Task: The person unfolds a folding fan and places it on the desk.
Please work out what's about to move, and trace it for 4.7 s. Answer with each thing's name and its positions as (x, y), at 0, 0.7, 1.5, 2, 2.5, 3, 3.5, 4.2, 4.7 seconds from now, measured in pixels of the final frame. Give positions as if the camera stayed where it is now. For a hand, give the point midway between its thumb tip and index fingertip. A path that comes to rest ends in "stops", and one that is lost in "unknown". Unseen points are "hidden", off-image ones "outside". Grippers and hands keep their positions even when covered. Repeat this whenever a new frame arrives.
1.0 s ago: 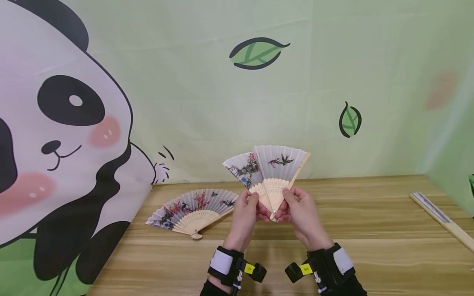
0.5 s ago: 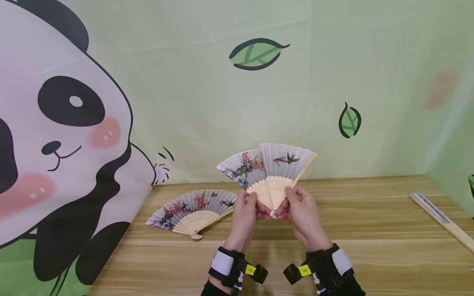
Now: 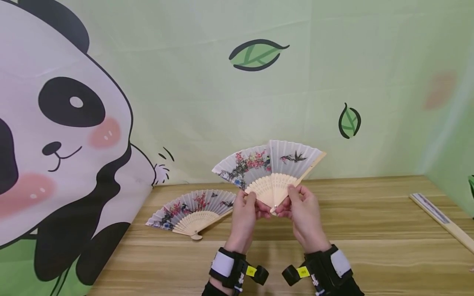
folding fan with birds and blossoms: (271, 172) (272, 170) (276, 165) (278, 162) (283, 161) (285, 162) (294, 184) (307, 207) (301, 216)
left hand: (252, 190) (251, 189) (251, 188) (251, 188) (254, 189) (257, 190) (265, 200) (244, 208) (238, 221)
right hand: (282, 186) (287, 185) (291, 183) (294, 183) (298, 183) (301, 184) (308, 199) (317, 217) (313, 222)

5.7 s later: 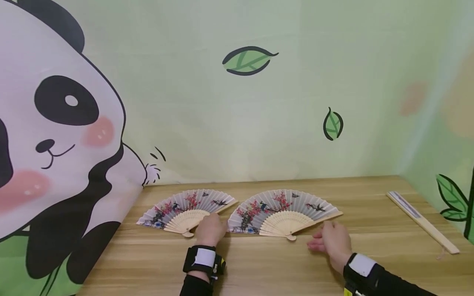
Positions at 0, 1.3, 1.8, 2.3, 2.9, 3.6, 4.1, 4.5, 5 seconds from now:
white folding fan with red blossoms: (421, 220) (419, 218) (419, 223) (391, 214) (323, 201) (272, 201) (266, 200) (270, 199) (272, 199)
left hand: (222, 217) (368, 225) (375, 231) (362, 224) (312, 200) (267, 198) (263, 199) (266, 199) (266, 197)
right hand: (315, 218) (417, 218) (400, 227) (374, 218) (312, 208) (262, 207) (262, 196) (264, 195) (267, 193)

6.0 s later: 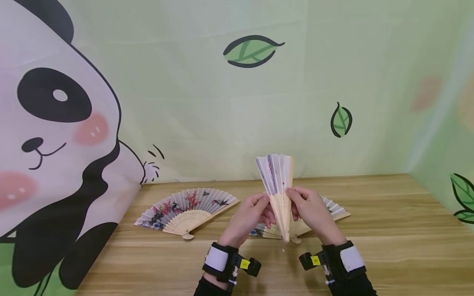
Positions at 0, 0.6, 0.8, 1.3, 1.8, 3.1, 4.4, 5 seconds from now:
white folding fan with red blossoms: (279, 194) (279, 194) (279, 194) (280, 192) (280, 188) (280, 181) (281, 177) (281, 175)
left hand: (269, 197) (269, 200) (270, 201) (267, 199) (265, 197) (260, 193) (257, 191) (257, 190)
right hand: (281, 193) (281, 192) (281, 192) (284, 191) (287, 189) (292, 185) (296, 183) (298, 182)

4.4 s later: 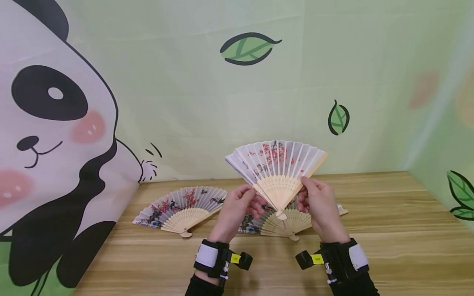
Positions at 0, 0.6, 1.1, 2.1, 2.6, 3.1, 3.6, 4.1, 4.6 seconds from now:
white folding fan with red blossoms: (278, 175) (279, 173) (281, 171) (280, 167) (279, 163) (278, 160) (276, 156) (275, 153) (282, 157)
left hand: (255, 189) (255, 188) (256, 187) (251, 185) (248, 183) (245, 180) (241, 179) (241, 178) (247, 181)
right hand: (293, 181) (295, 180) (300, 178) (301, 177) (301, 176) (301, 176) (300, 175) (301, 174) (308, 172)

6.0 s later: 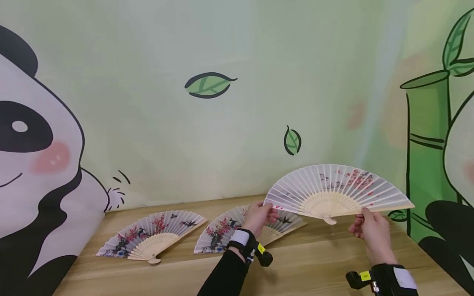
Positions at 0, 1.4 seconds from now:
white folding fan with red blossoms: (331, 192) (336, 209)
right hand: (349, 206) (349, 224)

